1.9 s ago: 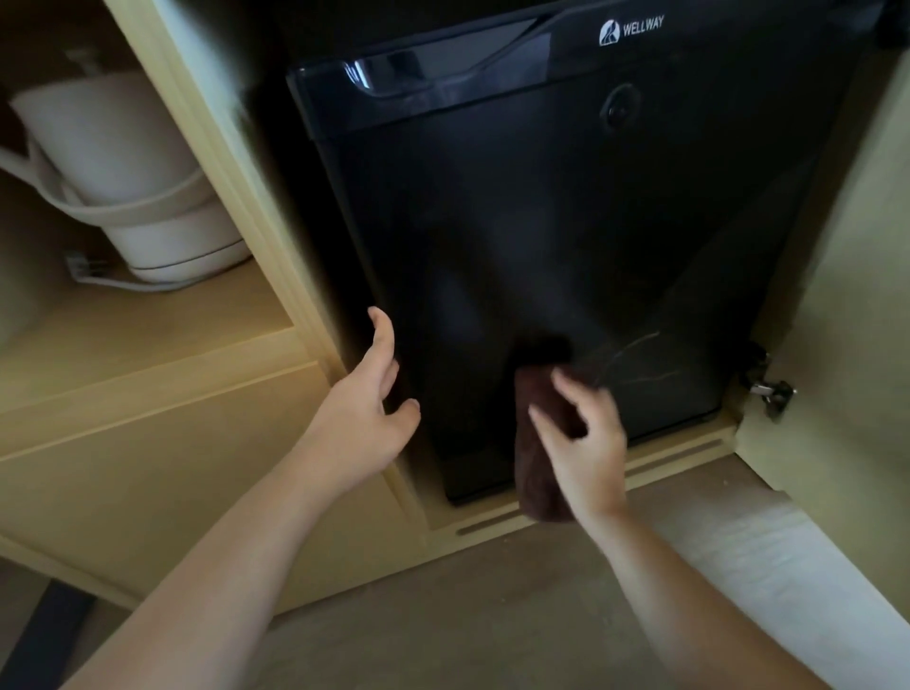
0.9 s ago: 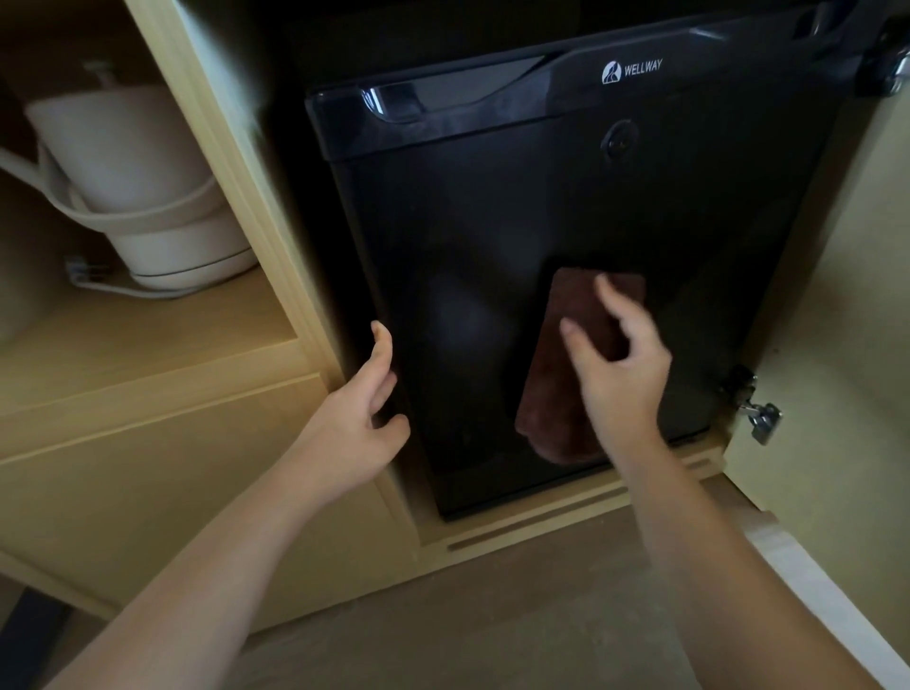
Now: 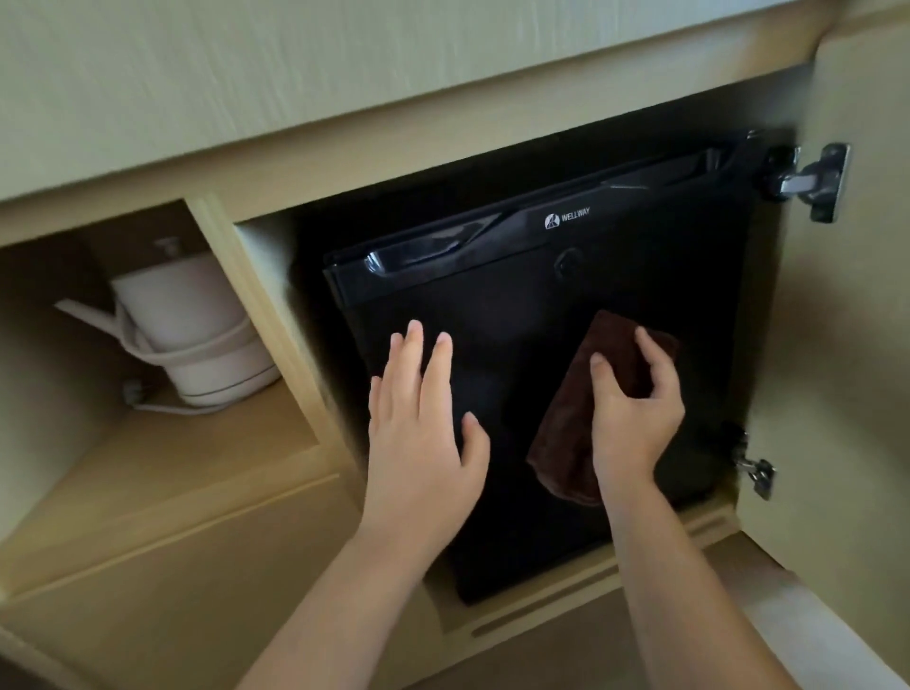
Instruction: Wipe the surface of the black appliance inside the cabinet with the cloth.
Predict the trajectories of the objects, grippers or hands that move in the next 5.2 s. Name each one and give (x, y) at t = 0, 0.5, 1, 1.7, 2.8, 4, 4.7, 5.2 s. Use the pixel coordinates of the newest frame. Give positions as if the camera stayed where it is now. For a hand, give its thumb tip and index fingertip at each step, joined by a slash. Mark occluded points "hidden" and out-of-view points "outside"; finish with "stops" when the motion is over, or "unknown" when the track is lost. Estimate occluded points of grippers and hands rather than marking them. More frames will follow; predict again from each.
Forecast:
dark brown folded cloth: (589, 405) (645, 347) (674, 404) (671, 418) (629, 341) (537, 448) (536, 499) (641, 469)
left hand: (470, 411)/(445, 327) (603, 240)/(610, 163) (629, 252)/(613, 170) (635, 247)/(616, 166) (631, 250)/(617, 172) (496, 419)/(468, 346) (492, 488)/(397, 433) (507, 496)/(398, 442)
right hand: (597, 353)/(637, 324) (648, 302)/(693, 278) (713, 355)/(751, 351) (731, 374)/(757, 384) (657, 293)/(702, 278) (502, 440)/(507, 397) (519, 491)/(523, 447) (623, 443)/(648, 413)

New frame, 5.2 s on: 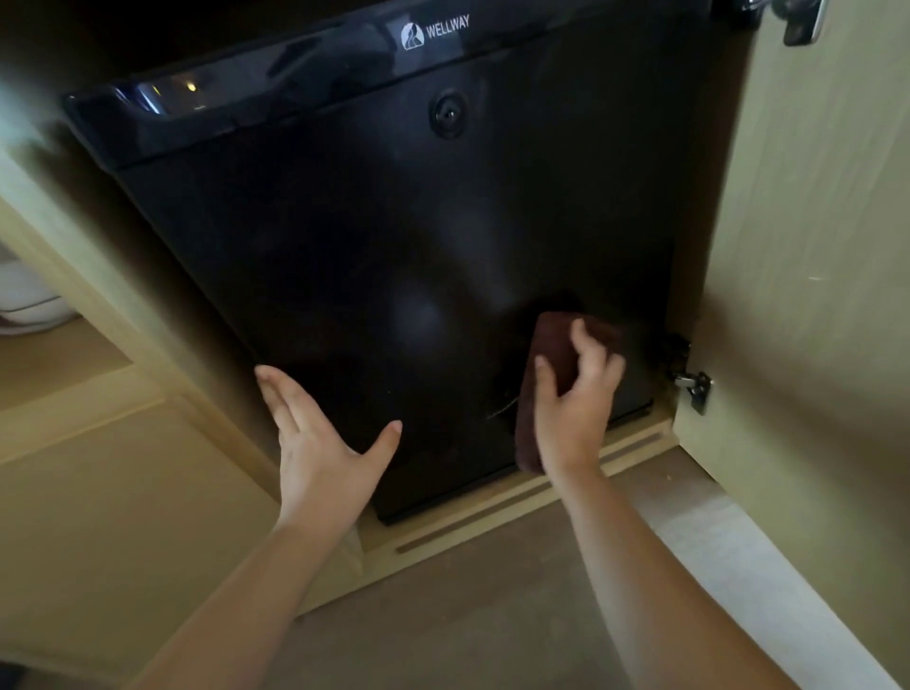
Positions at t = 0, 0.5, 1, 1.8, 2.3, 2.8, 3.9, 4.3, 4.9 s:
dark brown folded cloth: (560, 384) (533, 364) (414, 441) (413, 477) (393, 573) (512, 493) (457, 460) (467, 511) (521, 386)
left hand: (398, 418)/(257, 360) (382, 435)/(263, 375) (361, 478)/(283, 403) (354, 524)/(298, 452) (342, 558)/(301, 478) (391, 495)/(312, 433) (388, 502)/(315, 433) (395, 495)/(318, 419) (481, 357)/(495, 299)
right hand: (543, 356)/(573, 321) (510, 343)/(532, 303) (394, 430)/(369, 410) (400, 463)/(408, 427) (376, 542)/(386, 515) (512, 450)/(532, 426) (454, 420)/(476, 392) (465, 459)/(488, 434) (516, 342)/(552, 325)

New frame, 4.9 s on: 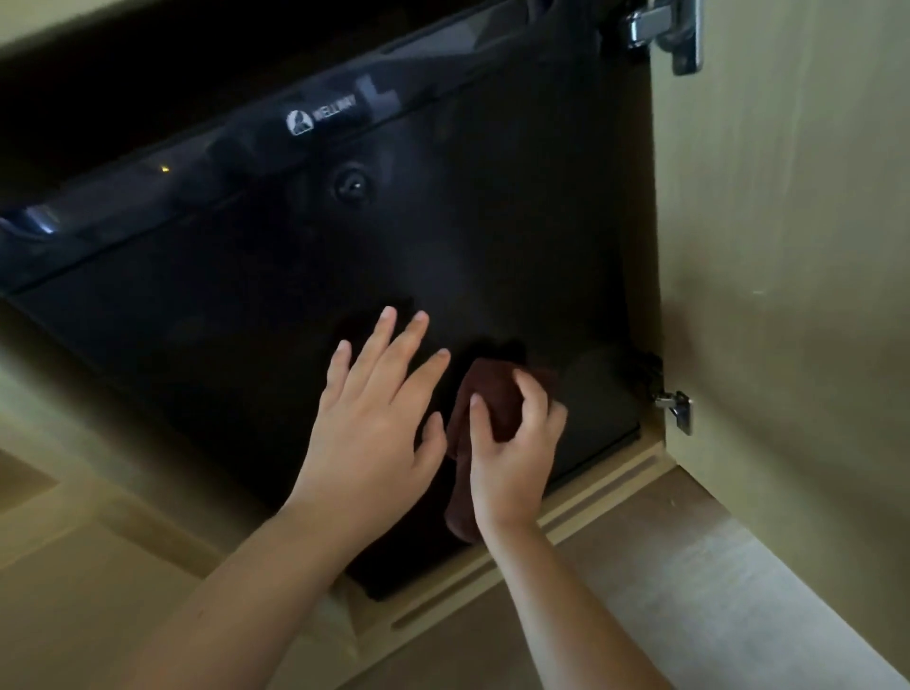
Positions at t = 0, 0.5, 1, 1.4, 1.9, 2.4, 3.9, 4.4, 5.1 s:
dark brown folded cloth: (486, 438) (574, 445) (589, 423) (579, 383) (584, 478) (602, 443) (559, 490) (534, 520) (422, 612)
left hand: (433, 419)/(439, 355) (485, 423)/(482, 374) (472, 421)/(471, 355) (476, 421)/(472, 354) (479, 417)/(476, 357) (470, 426)/(479, 357) (400, 580)/(393, 500) (402, 587)/(394, 511) (350, 619)/(296, 538)
right hand: (474, 393)/(509, 369) (608, 393)/(636, 391) (633, 371)/(655, 370) (611, 327)/(639, 318) (624, 436)/(640, 436) (631, 398)/(644, 394) (588, 446)/(611, 441) (561, 470)/(581, 466) (445, 549)/(465, 540)

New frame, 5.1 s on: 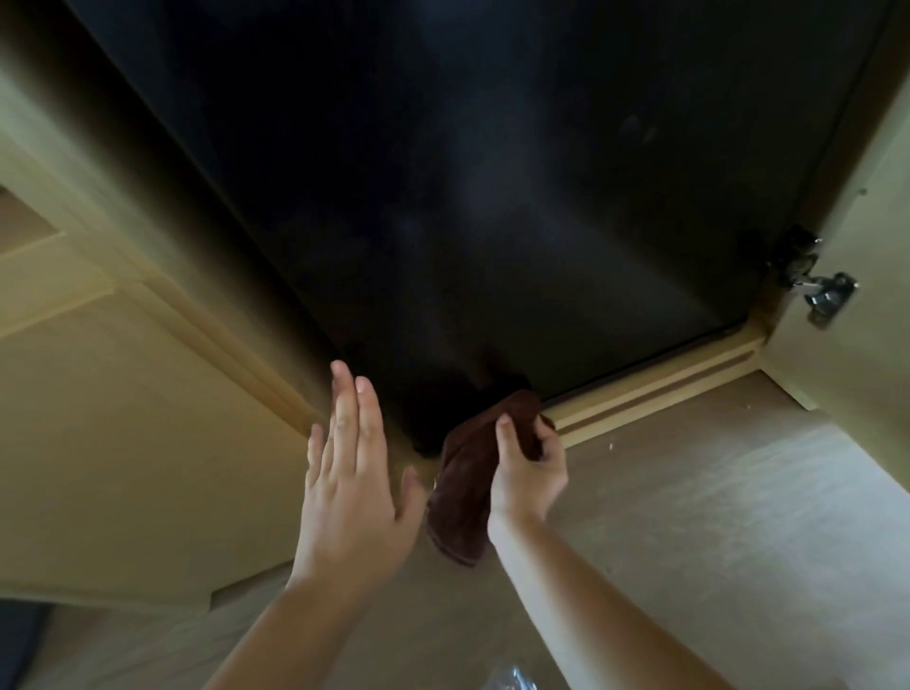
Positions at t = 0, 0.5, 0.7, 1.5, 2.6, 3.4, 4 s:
dark brown folded cloth: (475, 472) (448, 523) (519, 444) (516, 377) (584, 259) (484, 18) (462, 430)
left hand: (414, 468)/(364, 374) (399, 441)/(319, 357) (395, 391)/(291, 297) (384, 341)/(253, 223) (409, 354)/(266, 228) (375, 365)/(201, 248) (374, 487)/(289, 395)
right hand: (506, 416)/(526, 410) (438, 449)/(453, 429) (518, 375)/(542, 350) (508, 307)/(539, 254) (602, 172)/(657, 124) outside (437, 404)/(446, 360)

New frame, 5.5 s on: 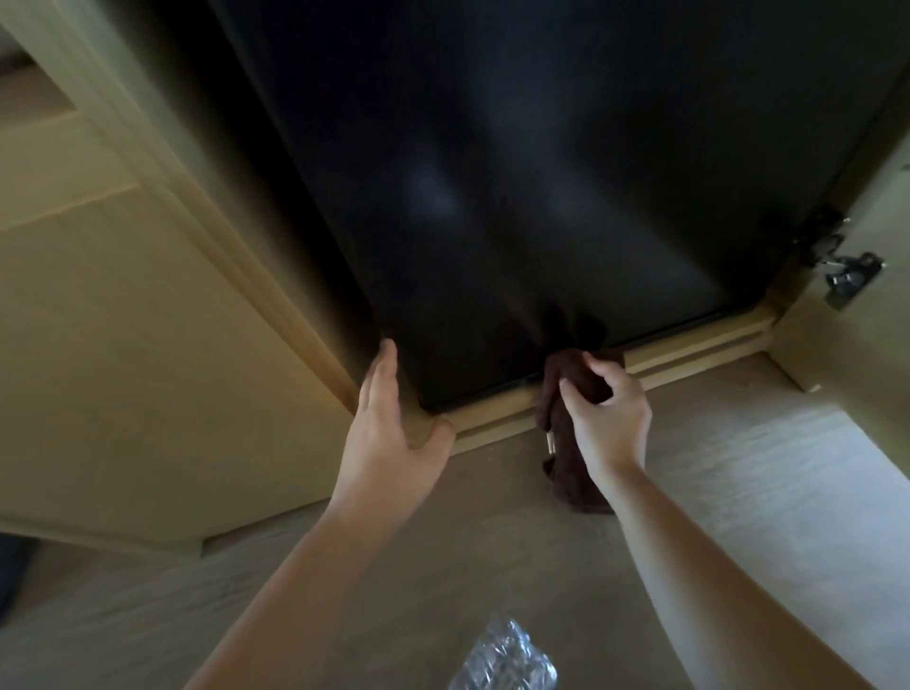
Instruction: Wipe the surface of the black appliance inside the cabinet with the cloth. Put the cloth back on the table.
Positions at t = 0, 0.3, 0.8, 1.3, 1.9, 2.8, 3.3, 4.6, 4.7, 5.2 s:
dark brown folded cloth: (574, 430) (499, 457) (648, 407) (694, 433) (767, 526) hidden hidden hidden hidden hidden
left hand: (448, 414)/(387, 329) (453, 416)/(392, 331) (466, 409)/(389, 327) (476, 436)/(404, 355) (592, 452)/(561, 401) unknown
right hand: (563, 378)/(577, 354) (481, 410)/(493, 389) (629, 357)/(646, 332) (661, 370)/(681, 345) (712, 426)/(742, 381) unknown

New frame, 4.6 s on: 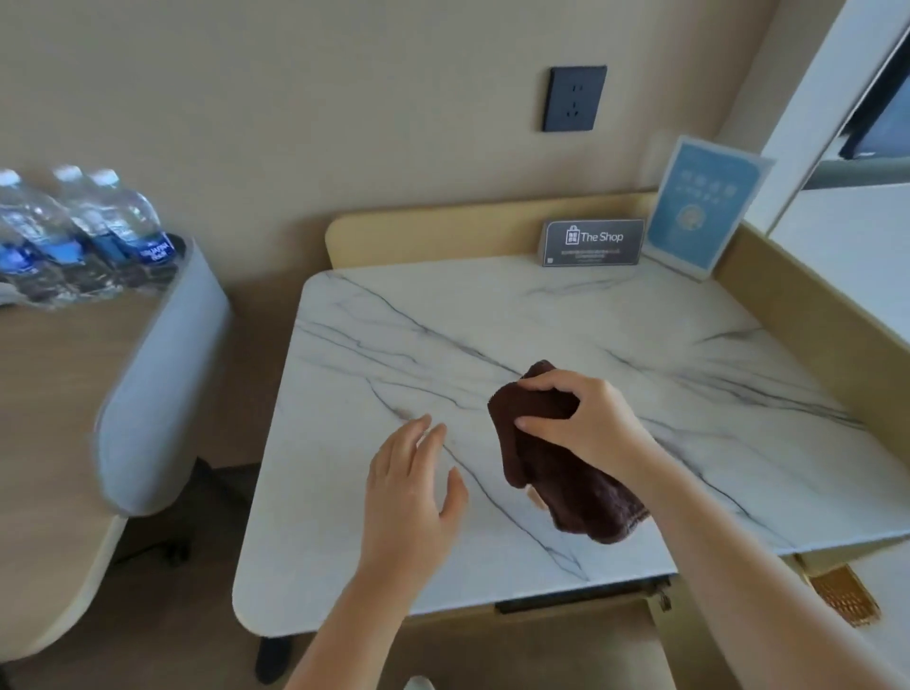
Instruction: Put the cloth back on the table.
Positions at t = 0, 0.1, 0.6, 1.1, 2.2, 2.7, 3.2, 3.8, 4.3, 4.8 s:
dark brown folded cloth: (559, 458) (525, 412) (431, 445) (422, 448) (410, 381) (399, 323) (396, 283) (392, 269) stops
left hand: (451, 473)/(441, 429) (423, 433)/(414, 395) (355, 459)/(343, 422) (386, 490)/(376, 455) (389, 409)/(381, 370) (381, 344)/(375, 310) (380, 293)/(374, 267) (373, 293)/(365, 276) (395, 387)/(388, 363) (476, 483)/(466, 450)
right hand: (515, 424)/(516, 385) (482, 383)/(478, 348) (382, 466)/(360, 446) (446, 453)/(432, 420) (431, 396)/(422, 366) (417, 331)/(410, 307) (410, 284)/(406, 265) (420, 286)/(418, 261) (448, 373)/(448, 347) (550, 471)/(552, 438)

